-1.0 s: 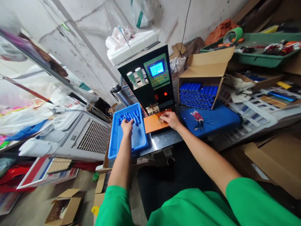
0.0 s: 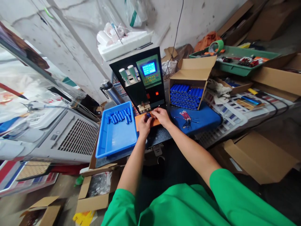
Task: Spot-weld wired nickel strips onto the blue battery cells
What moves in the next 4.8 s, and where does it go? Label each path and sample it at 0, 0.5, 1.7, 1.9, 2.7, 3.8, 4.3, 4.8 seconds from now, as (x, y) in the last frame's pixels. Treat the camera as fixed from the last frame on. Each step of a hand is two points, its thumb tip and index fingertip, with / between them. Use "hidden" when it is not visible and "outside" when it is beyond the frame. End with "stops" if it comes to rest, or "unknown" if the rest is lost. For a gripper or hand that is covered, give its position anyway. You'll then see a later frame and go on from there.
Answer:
wired nickel strip: (151, 114) (148, 113) (148, 113) (148, 113) (152, 118) (151, 121) (154, 117) (153, 116)
left hand: (152, 117)/(151, 114) (151, 117)/(150, 115) (151, 116)/(151, 115) (151, 117)/(151, 115) (149, 117)/(147, 113) (150, 122)/(150, 122) (153, 121)/(153, 115) (150, 117)/(150, 116)
right hand: (151, 111)/(152, 113) (149, 111)/(149, 114) (148, 111)/(149, 113) (148, 111)/(149, 113) (152, 111)/(154, 115) (152, 119)/(153, 119) (155, 114)/(156, 116) (154, 113)/(156, 115)

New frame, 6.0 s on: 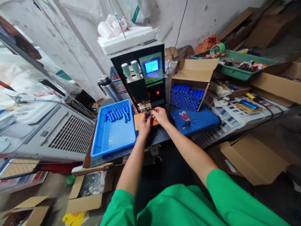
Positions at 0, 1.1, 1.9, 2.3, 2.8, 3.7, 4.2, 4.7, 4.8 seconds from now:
blue cylindrical battery cell: (147, 116) (146, 116) (148, 116) (151, 114) (188, 93) hidden hidden hidden hidden
right hand: (150, 110)/(152, 113) (149, 111)/(150, 113) (155, 113)/(155, 113) (150, 115)/(151, 115) (184, 92)/(184, 89) (189, 96)/(186, 91) (175, 115)/(174, 116) (181, 98)/(181, 100) (180, 99)/(180, 101)

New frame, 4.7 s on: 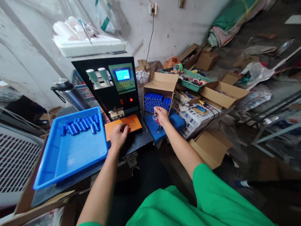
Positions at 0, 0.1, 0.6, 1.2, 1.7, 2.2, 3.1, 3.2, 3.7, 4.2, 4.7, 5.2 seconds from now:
blue cylindrical battery cell: (93, 129) (93, 129) (93, 129) (93, 129) hidden hidden (121, 126) stops
wired nickel strip: (155, 114) (153, 115) (137, 125) (126, 134) (127, 127) (129, 125) (127, 122) (126, 122) stops
left hand: (127, 126)/(126, 125) (128, 126)/(127, 125) (137, 131)/(137, 131) (126, 134)/(125, 137) (97, 130)/(95, 134) unknown
right hand: (154, 107)/(154, 109) (152, 108)/(153, 109) (135, 119)/(135, 120) (125, 134)/(128, 135) (125, 126)/(127, 128) (127, 124)/(129, 126) (128, 120)/(129, 123) (127, 120)/(128, 122) (124, 120)/(125, 123) (124, 121)/(125, 123) (123, 121)/(124, 123) (125, 123)/(130, 127)

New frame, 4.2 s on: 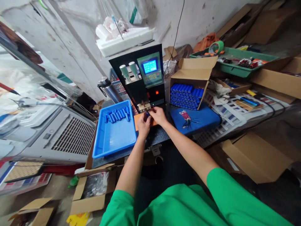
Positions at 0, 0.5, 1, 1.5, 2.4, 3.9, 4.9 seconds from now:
wired nickel strip: (148, 112) (148, 111) (149, 112) (150, 118) (151, 118) (153, 115) (149, 112)
left hand: (150, 116)/(150, 115) (150, 116)/(150, 113) (151, 116)/(150, 114) (147, 123)/(147, 119) (151, 117)/(152, 119) stops
right hand: (149, 111)/(150, 113) (149, 111)/(150, 113) (150, 113)/(154, 117) (151, 113)/(155, 117) (152, 117)/(154, 117) (154, 112)/(156, 114) (150, 110)/(150, 113)

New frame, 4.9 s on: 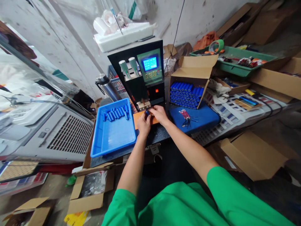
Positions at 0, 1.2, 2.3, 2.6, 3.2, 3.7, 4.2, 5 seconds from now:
blue cylindrical battery cell: (146, 115) (146, 116) (149, 113) (163, 103) (193, 87) hidden hidden hidden
right hand: (149, 109)/(150, 111) (149, 109)/(149, 111) (149, 114)/(149, 113) (162, 103)/(162, 102) (190, 87)/(188, 87) (184, 100)/(182, 98) (179, 108)/(178, 109) (187, 93)/(188, 94)

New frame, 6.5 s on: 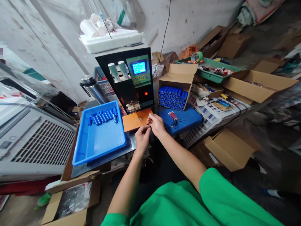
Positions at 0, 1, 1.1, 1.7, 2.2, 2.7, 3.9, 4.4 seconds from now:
blue cylindrical battery cell: hidden hidden hidden (114, 117) (134, 118) stops
wired nickel strip: (149, 122) (144, 119) (143, 118) (144, 117) (143, 116) (143, 116) (138, 113) (138, 112)
left hand: (150, 128)/(150, 127) (127, 122)/(128, 124) (119, 120)/(118, 123) (120, 116)/(119, 117) (139, 118)/(139, 119) (140, 118)/(140, 117) stops
right hand: (148, 114)/(150, 115) (140, 119)/(142, 121) (140, 118)/(142, 119) (142, 116)/(144, 117) (143, 114)/(144, 116) (143, 113)/(144, 115) (138, 112)/(138, 114) (138, 113)/(138, 114)

